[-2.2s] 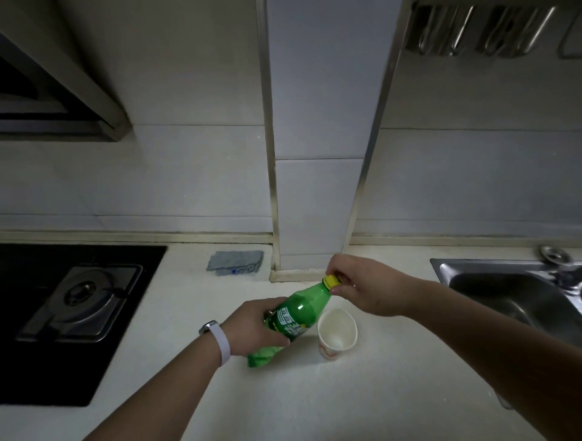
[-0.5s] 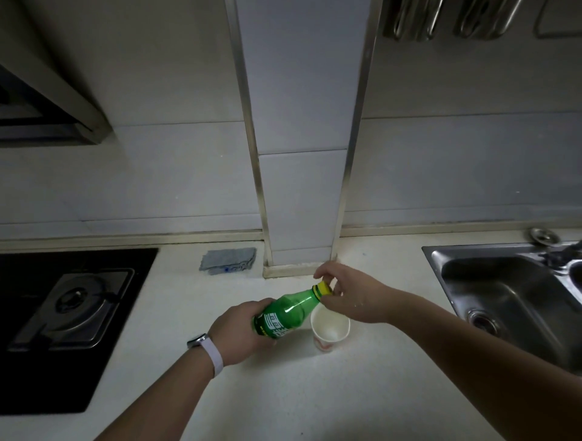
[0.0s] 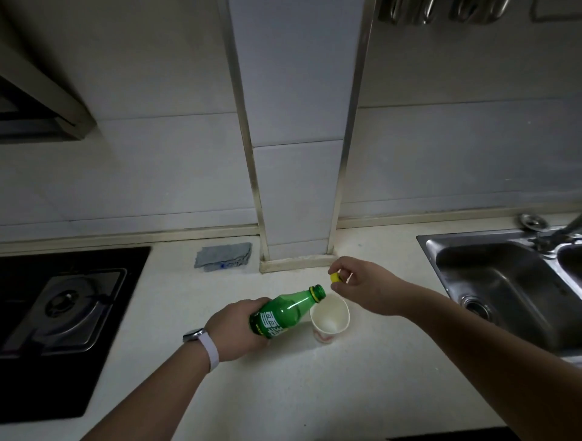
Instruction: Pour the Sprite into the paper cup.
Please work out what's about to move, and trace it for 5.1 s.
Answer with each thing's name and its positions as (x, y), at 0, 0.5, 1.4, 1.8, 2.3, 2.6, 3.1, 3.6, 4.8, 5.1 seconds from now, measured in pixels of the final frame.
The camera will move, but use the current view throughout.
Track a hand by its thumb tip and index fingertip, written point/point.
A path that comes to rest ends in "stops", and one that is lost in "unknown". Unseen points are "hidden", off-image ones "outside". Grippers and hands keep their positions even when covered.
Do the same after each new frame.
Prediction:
green Sprite bottle: (273, 318) (270, 319) (273, 324) (272, 324) (272, 320) (272, 318) (282, 314) (281, 308) (241, 326) (234, 330)
yellow bottle cap: (336, 277) (352, 290) (365, 300) (365, 301) (364, 300) (365, 301) (360, 296) (320, 264) (274, 286) (264, 290)
left hand: (272, 338)/(278, 307) (264, 339)/(270, 318) (263, 344)/(268, 322) (264, 344)/(268, 322) (265, 340)/(268, 318) (266, 338)/(268, 318) (282, 339)/(289, 308) (286, 338)/(280, 291) (243, 353)/(249, 307) (235, 359)/(242, 312)
right hand: (331, 282)/(329, 273) (348, 293)/(347, 289) (362, 303)/(360, 302) (362, 303)/(360, 303) (361, 303)/(360, 303) (362, 303)/(361, 303) (357, 299)/(357, 295) (320, 268)/(308, 255) (265, 294)/(268, 281) (267, 304)/(251, 277)

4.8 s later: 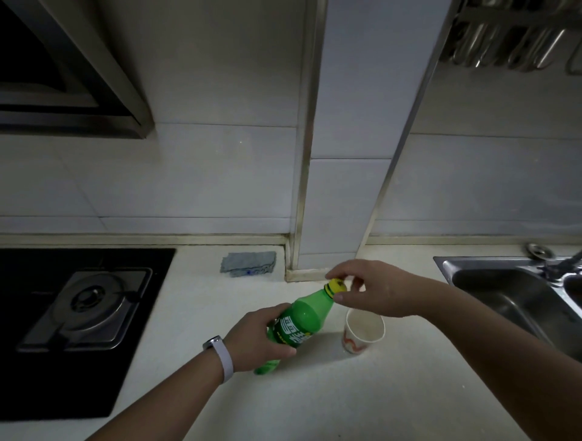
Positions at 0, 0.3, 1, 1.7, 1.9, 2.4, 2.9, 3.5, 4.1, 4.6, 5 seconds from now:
green Sprite bottle: (293, 326) (285, 331) (285, 341) (294, 331) (297, 324) (294, 314) (298, 317) (312, 299) (370, 258) (296, 301) outside
yellow bottle cap: (336, 287) (326, 290) (327, 303) (341, 295) (344, 293) (339, 294) (341, 290) (322, 237) (358, 176) (261, 207) outside
left hand: (296, 353)/(299, 309) (287, 359)/(290, 314) (288, 368)/(292, 323) (294, 353)/(303, 317) (298, 346)/(306, 308) (295, 329)/(295, 292) (298, 334)/(297, 298) (323, 319)/(310, 282) (397, 278)/(364, 248) (335, 321)/(305, 290) outside
right hand: (331, 293)/(328, 283) (330, 304)/(313, 278) (322, 298)/(323, 298) (331, 297)/(349, 315) (343, 300)/(336, 290) (338, 284)/(343, 295) (338, 293)/(332, 287) (354, 264)/(349, 257) (373, 273)/(355, 289) (320, 310)/(302, 333) (107, 439)/outside

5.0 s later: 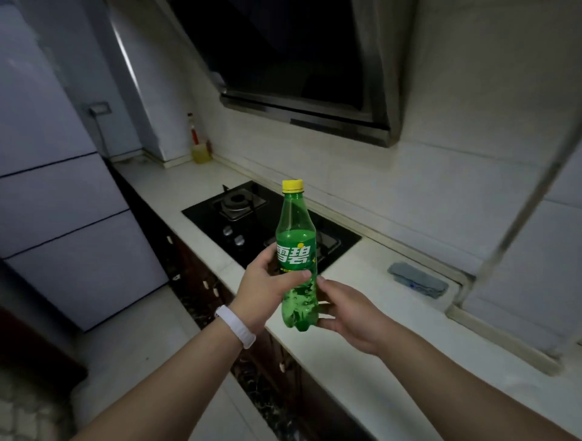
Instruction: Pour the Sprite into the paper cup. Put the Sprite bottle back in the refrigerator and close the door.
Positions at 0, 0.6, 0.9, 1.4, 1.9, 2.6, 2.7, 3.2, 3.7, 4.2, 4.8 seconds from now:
green Sprite bottle: (296, 256) (83, 241) outside outside outside outside outside outside outside outside outside
yellow bottle cap: (293, 185) (57, 174) outside outside outside outside outside outside outside outside outside
white upper refrigerator door: (36, 95) (36, 95) (36, 95) (36, 95) (36, 95) (36, 95) (36, 95) (36, 95) (36, 95) outside outside
left hand: (310, 276)/(301, 247) (87, 254)/(82, 231) outside outside outside outside outside outside outside outside outside
right hand: (316, 277)/(300, 285) (115, 256)/(101, 265) (30, 264)/(18, 278) outside outside outside outside outside outside outside outside

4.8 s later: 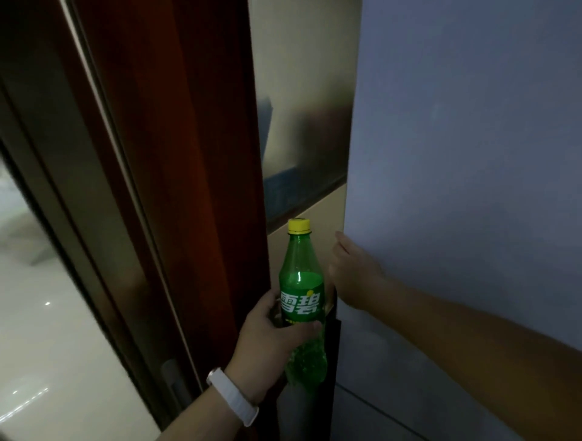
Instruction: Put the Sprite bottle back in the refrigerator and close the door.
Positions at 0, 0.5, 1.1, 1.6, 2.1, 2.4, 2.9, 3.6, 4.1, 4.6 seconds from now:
green Sprite bottle: (303, 304) (256, 335) outside hidden hidden hidden hidden hidden outside (552, 303)
yellow bottle cap: (299, 225) (252, 241) (266, 374) hidden hidden hidden hidden hidden hidden outside
white upper refrigerator door: (473, 177) (538, 212) outside outside hidden hidden hidden hidden hidden hidden
left hand: (318, 332)/(304, 291) (272, 370)/(268, 317) outside unknown
right hand: (335, 274)/(340, 263) (330, 363)/(341, 359) outside unknown

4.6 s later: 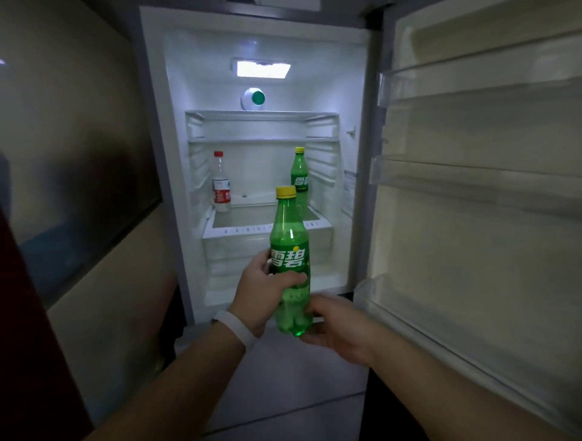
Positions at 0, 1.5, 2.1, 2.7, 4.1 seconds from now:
green Sprite bottle: (290, 262) (257, 186) stops
yellow bottle cap: (286, 192) (256, 146) (255, 150) stops
left hand: (304, 281)/(294, 256) (266, 196)/(260, 181) (264, 194)/(257, 184) (261, 199)/(248, 190) (260, 373)/(249, 345)
right hand: (302, 310)/(290, 305) (263, 211)/(259, 207) (260, 205)/(256, 202) (262, 204)/(262, 207) (312, 348)/(314, 328)

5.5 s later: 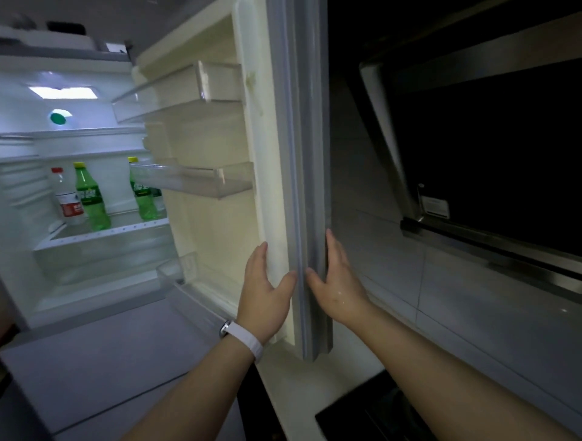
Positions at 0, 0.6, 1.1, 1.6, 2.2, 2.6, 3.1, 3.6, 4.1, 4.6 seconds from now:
white upper refrigerator door: (232, 173) (223, 188) (135, 222) (42, 222) (5, 208) (15, 193) (39, 186) (60, 185) (70, 188) (70, 174)
left hand: (293, 270)/(264, 242) (256, 295)/(227, 265) (163, 334)/(123, 298) (17, 359)/outside outside outside outside outside outside outside
right hand: (305, 266)/(330, 225) (282, 301)/(301, 252) (190, 354)/(193, 297) (51, 337)/(57, 286) outside (10, 315)/outside (14, 293)/outside (19, 278)/outside (26, 276)/(3, 255) (34, 305)/(30, 284)

